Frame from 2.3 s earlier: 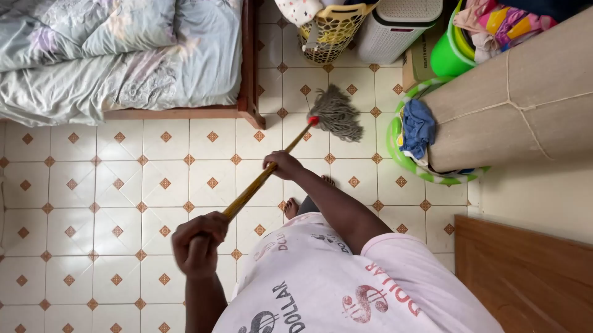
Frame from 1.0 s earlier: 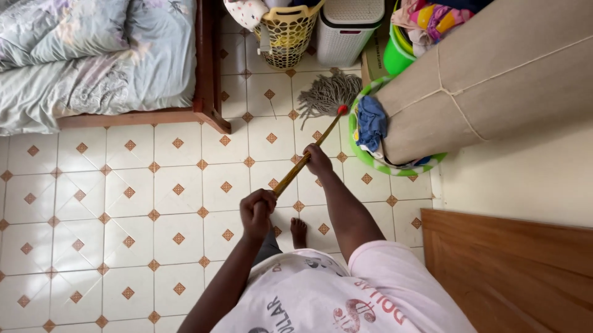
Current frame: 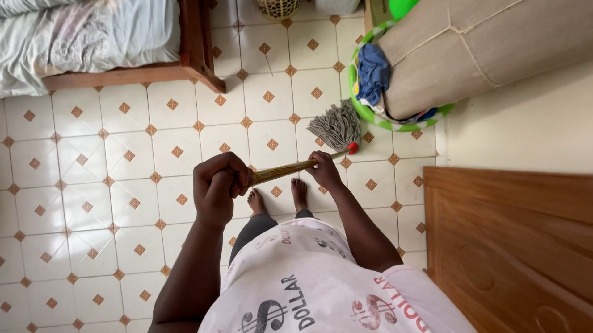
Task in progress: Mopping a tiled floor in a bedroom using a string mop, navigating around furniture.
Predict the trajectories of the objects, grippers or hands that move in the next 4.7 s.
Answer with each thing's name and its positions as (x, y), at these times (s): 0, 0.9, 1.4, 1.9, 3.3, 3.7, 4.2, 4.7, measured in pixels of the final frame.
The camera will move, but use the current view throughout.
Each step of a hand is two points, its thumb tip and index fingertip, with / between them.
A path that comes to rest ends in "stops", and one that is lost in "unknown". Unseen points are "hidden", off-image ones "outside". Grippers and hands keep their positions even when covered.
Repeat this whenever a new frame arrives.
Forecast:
grey string mop with wooden handle: (313, 162) (210, 207) (148, 232) (199, 268) (224, 289) (163, 280) (131, 318) outside
left hand: (233, 181)/(246, 187) outside outside outside outside outside outside outside
right hand: (305, 167)/(311, 164) (218, 207)/(225, 205) (172, 223)/(175, 221) (215, 245)/(214, 241) (241, 256)/(246, 256) (190, 247)/(194, 247) (165, 279)/(164, 279) (218, 287)/(218, 278)

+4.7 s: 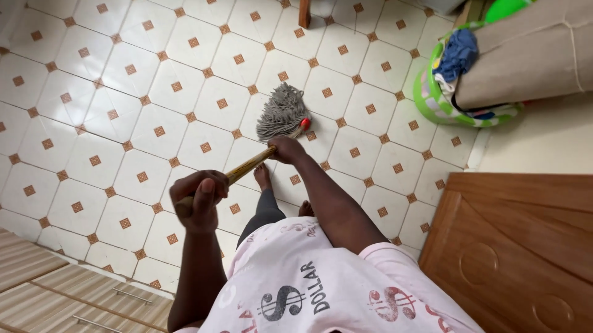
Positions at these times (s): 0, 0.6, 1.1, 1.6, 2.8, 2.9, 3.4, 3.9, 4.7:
grey string mop with wooden handle: (269, 152) (352, 189) (326, 185) (245, 147) (294, 185) (309, 183) (330, 201) (263, 157) (194, 199)
left hand: (208, 177)/(225, 196) (323, 211)/(320, 229) (289, 230)/(276, 244) (224, 219)/(205, 227) (276, 241)/(288, 257) (297, 239)/(305, 256) (367, 264)/(350, 278) (314, 220)/(300, 226) (264, 210)/(258, 225)
right hand: (268, 156)/(270, 150) (340, 187)/(345, 185) (308, 190)/(317, 191) (246, 155)/(252, 156) (290, 176)/(287, 172) (302, 174)/(302, 170) (317, 200)/(323, 196) (257, 152)/(263, 154) (198, 195)/(206, 197)

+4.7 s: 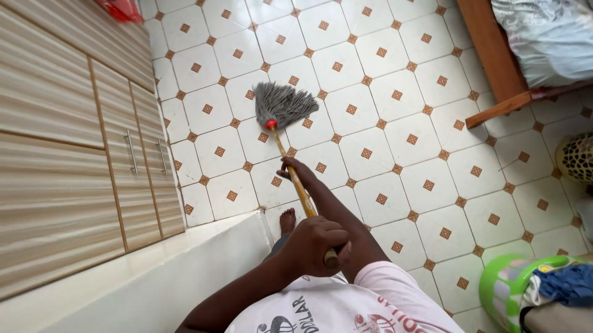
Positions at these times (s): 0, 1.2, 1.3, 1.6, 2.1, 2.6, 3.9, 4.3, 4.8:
grey string mop with wooden handle: (289, 166) (330, 315) (322, 332) outside outside outside outside outside outside
left hand: (345, 244)/(331, 250) outside outside outside outside outside outside outside outside
right hand: (282, 159)/(284, 165) (324, 273)/(333, 273) (315, 284)/(325, 285) (285, 305)/(293, 306) outside outside outside outside outside

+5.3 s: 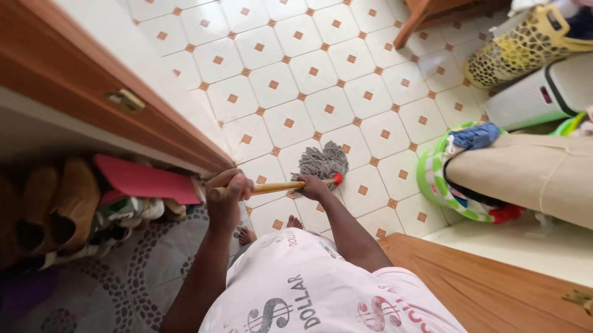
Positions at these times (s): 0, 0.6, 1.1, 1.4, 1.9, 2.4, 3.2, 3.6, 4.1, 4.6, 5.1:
grey string mop with wooden handle: (298, 185) (339, 178) (322, 125) (315, 86) (341, 49) outside (305, 1) outside outside outside outside
left hand: (242, 172)/(246, 196) (308, 138)/(300, 164) (302, 61)/(290, 86) (305, 48)/(296, 66) (351, 48)/(339, 48) outside outside outside outside outside outside
right hand: (293, 191)/(296, 185) (326, 190)/(332, 187) (311, 149)/(313, 148) (305, 110)/(307, 113) (329, 75)/(331, 77) (314, 32)/(317, 33) (291, 40)/(289, 39) (333, 40)/(336, 37) (340, 50)/(342, 47) (318, 7)/(323, 8) (277, 2)/outside

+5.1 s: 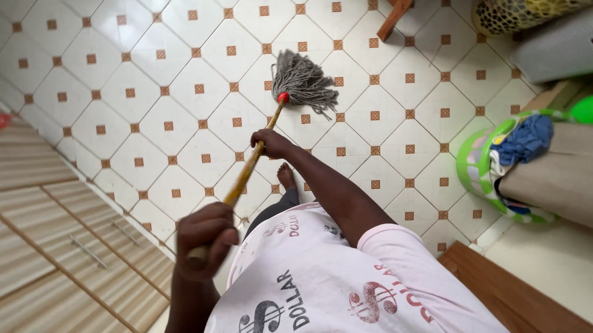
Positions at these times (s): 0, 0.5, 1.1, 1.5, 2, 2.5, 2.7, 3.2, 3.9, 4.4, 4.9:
grey string mop with wooden handle: (261, 144) (291, 183) (381, 194) (377, 222) (318, 248) (289, 277) (312, 275) (404, 276) (428, 329) outside outside
left hand: (234, 233)/(232, 245) (186, 255)/(213, 262) (345, 244)/(350, 258) (339, 287)/(338, 301) outside outside outside outside outside outside outside
right hand: (256, 153)/(253, 146) (280, 183)/(280, 175) (361, 184)/(362, 177) (358, 207)/(358, 204) (295, 220)/(298, 219) (272, 256)/(272, 253) (294, 252)/(296, 250) (376, 246)/(377, 242) (394, 293)/(395, 289) (337, 307)/(337, 310) outside

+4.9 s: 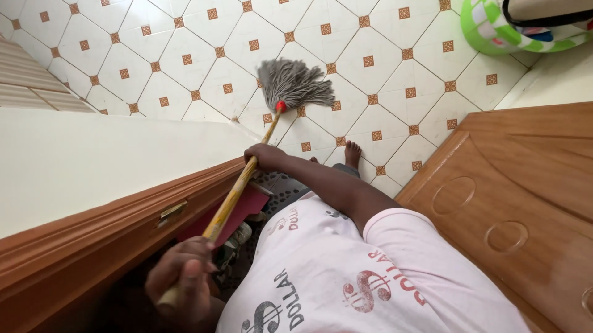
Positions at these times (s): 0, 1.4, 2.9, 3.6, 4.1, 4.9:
grey string mop with wooden handle: (253, 160) (360, 98) outside outside outside outside
left hand: (193, 266)/(208, 274) outside outside outside outside outside
right hand: (256, 165)/(248, 164) (346, 117)/(343, 114) outside outside outside outside

